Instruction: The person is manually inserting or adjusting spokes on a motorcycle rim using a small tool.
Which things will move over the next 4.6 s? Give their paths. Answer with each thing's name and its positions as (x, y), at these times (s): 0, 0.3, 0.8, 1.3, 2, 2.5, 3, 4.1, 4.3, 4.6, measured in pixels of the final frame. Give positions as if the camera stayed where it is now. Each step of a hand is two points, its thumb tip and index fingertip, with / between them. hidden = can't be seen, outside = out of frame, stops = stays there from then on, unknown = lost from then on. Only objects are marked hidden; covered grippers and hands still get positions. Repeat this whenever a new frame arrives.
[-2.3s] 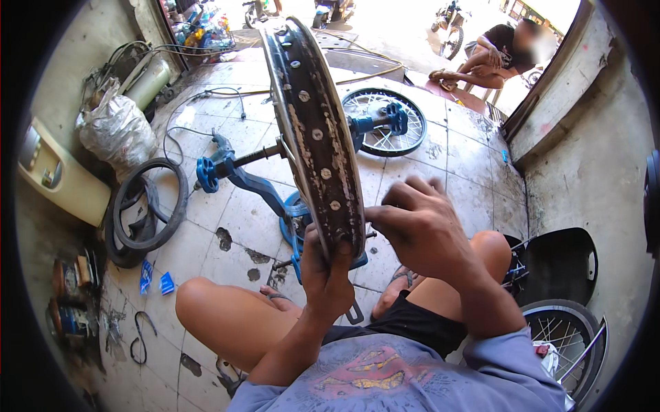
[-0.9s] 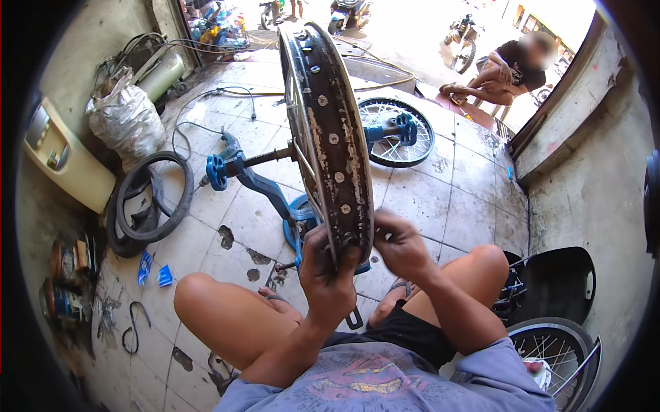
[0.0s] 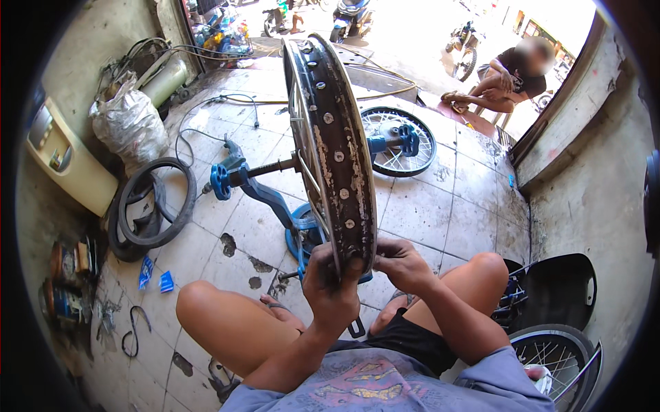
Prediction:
small metal spoke wrench: (379, 257) (380, 250) (382, 237) hidden hidden (380, 234) hidden (385, 257) (384, 256) (390, 247)
left hand: (356, 261)/(341, 246) (357, 260)/(342, 245) (353, 264)/(338, 253) (359, 259)/(344, 247) (362, 257)/(347, 241) (351, 261)/(335, 245) (365, 254)/(349, 241) (356, 270)/(356, 258) (354, 269)/(353, 256) (356, 266)/(333, 240)
right hand: (365, 255)/(360, 245) (370, 253)/(366, 241) (380, 242)/(375, 229) (364, 251)/(357, 244) (372, 246)/(369, 235) (379, 238)/(372, 229) (373, 248)/(365, 239) (373, 262)/(372, 252) (374, 261)/(374, 249) (380, 252)/(377, 246)

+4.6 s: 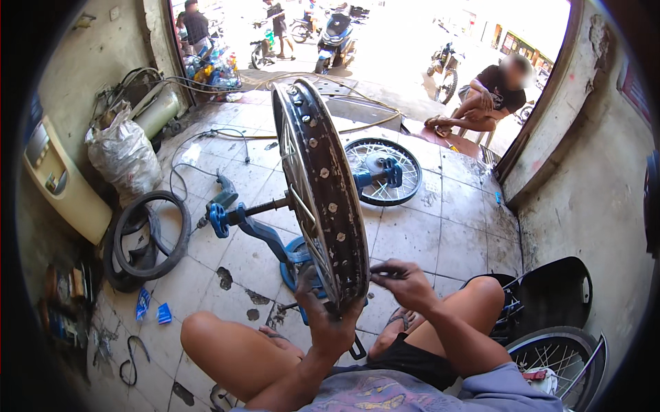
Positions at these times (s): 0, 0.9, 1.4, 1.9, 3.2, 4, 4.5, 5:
small metal spoke wrench: (382, 274) (374, 275) (368, 275) hidden hidden (366, 270) hidden hidden
left hand: (351, 293)/(327, 271) (349, 292)/(340, 283) (345, 296)/(331, 285) (350, 293)/(336, 279) (353, 292)/(339, 284) (345, 294)/(330, 283) (356, 289)/(343, 277) (347, 293)/(332, 281)
right hand: (373, 279)/(370, 274) (355, 286)/(345, 281) (368, 283)/(367, 270) (356, 286)/(351, 276) (362, 284)/(354, 277) (373, 273)/(364, 262) (362, 281)/(355, 274) (371, 271)/(364, 259)

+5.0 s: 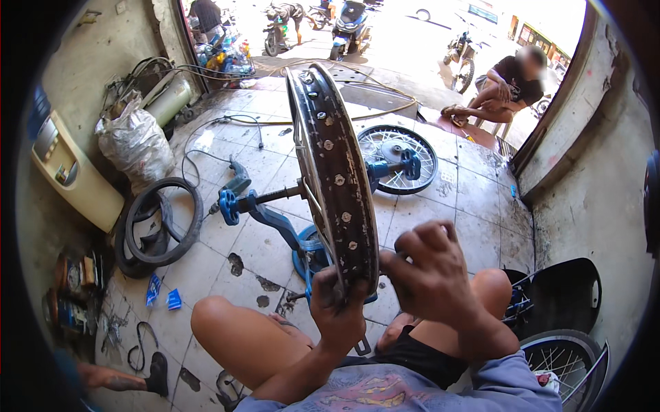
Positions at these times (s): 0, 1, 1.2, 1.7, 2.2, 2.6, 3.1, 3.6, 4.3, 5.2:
small metal spoke wrench: hidden (384, 255) (385, 258) (386, 264) (382, 279) (388, 273) (395, 244) (384, 243) (388, 257) (380, 272)
left hand: (362, 282)/(348, 269) (359, 281)/(344, 271) (363, 283)/(343, 267) (358, 285)/(356, 273) (363, 290)/(358, 273) (367, 286)/(355, 272) (359, 272)/(347, 245) (366, 278)/(358, 263) (351, 264)/(351, 240) (351, 262)/(351, 240)
right hand: (388, 260)/(381, 247) (383, 264)/(379, 249) (374, 276)/(368, 270) (390, 267)/(390, 260) (377, 281)/(371, 271) (384, 275)/(383, 266) (399, 253)/(396, 243) (388, 254)/(385, 244) (398, 266)/(394, 258) (388, 277)/(386, 270)

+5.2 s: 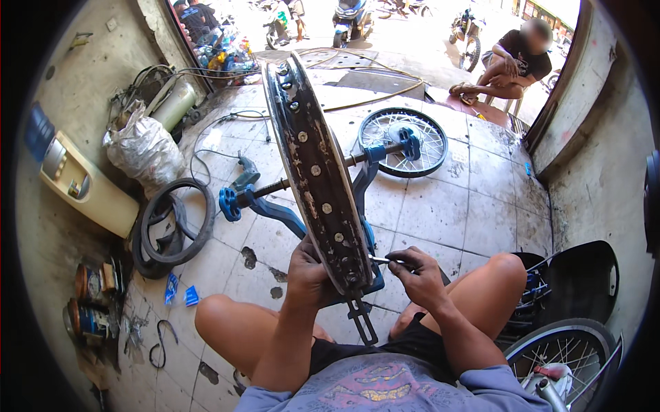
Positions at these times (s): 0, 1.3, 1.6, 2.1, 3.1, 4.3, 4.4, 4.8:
small metal spoke wrench: (383, 260) (383, 234) (375, 235) (377, 255) (370, 251) (370, 257) (379, 266) (378, 233)
left hand: (343, 252)/(345, 229) (363, 271)/(356, 254) (358, 274)/(345, 260) (359, 271)/(344, 254) (352, 264)/(339, 250) (352, 278)/(352, 263) (353, 280)/(357, 264) (357, 281)/(330, 248)
right hand: (391, 265)/(389, 257) (378, 262)/(372, 258) (382, 250)/(381, 240) (378, 258)/(376, 250) (373, 251)/(367, 240) (378, 264)/(373, 256) (378, 272)/(373, 264) (387, 242)/(384, 235)

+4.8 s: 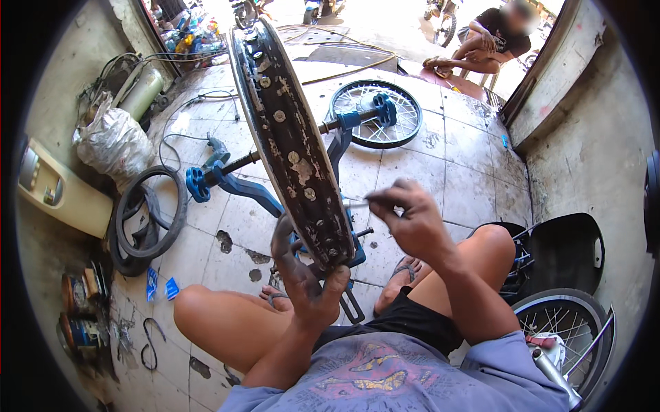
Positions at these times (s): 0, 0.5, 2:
worn black spoked motorcycle rim: (290, 146) (276, 146) (289, 145)
small metal spoke wrench: (357, 204) (335, 206) (357, 239)
left hand: (338, 257)/(306, 222) (328, 249)/(309, 228) (332, 252)/(336, 234)
right hand: (367, 213)/(364, 205) (354, 224)/(346, 213) (358, 249)/(352, 240)

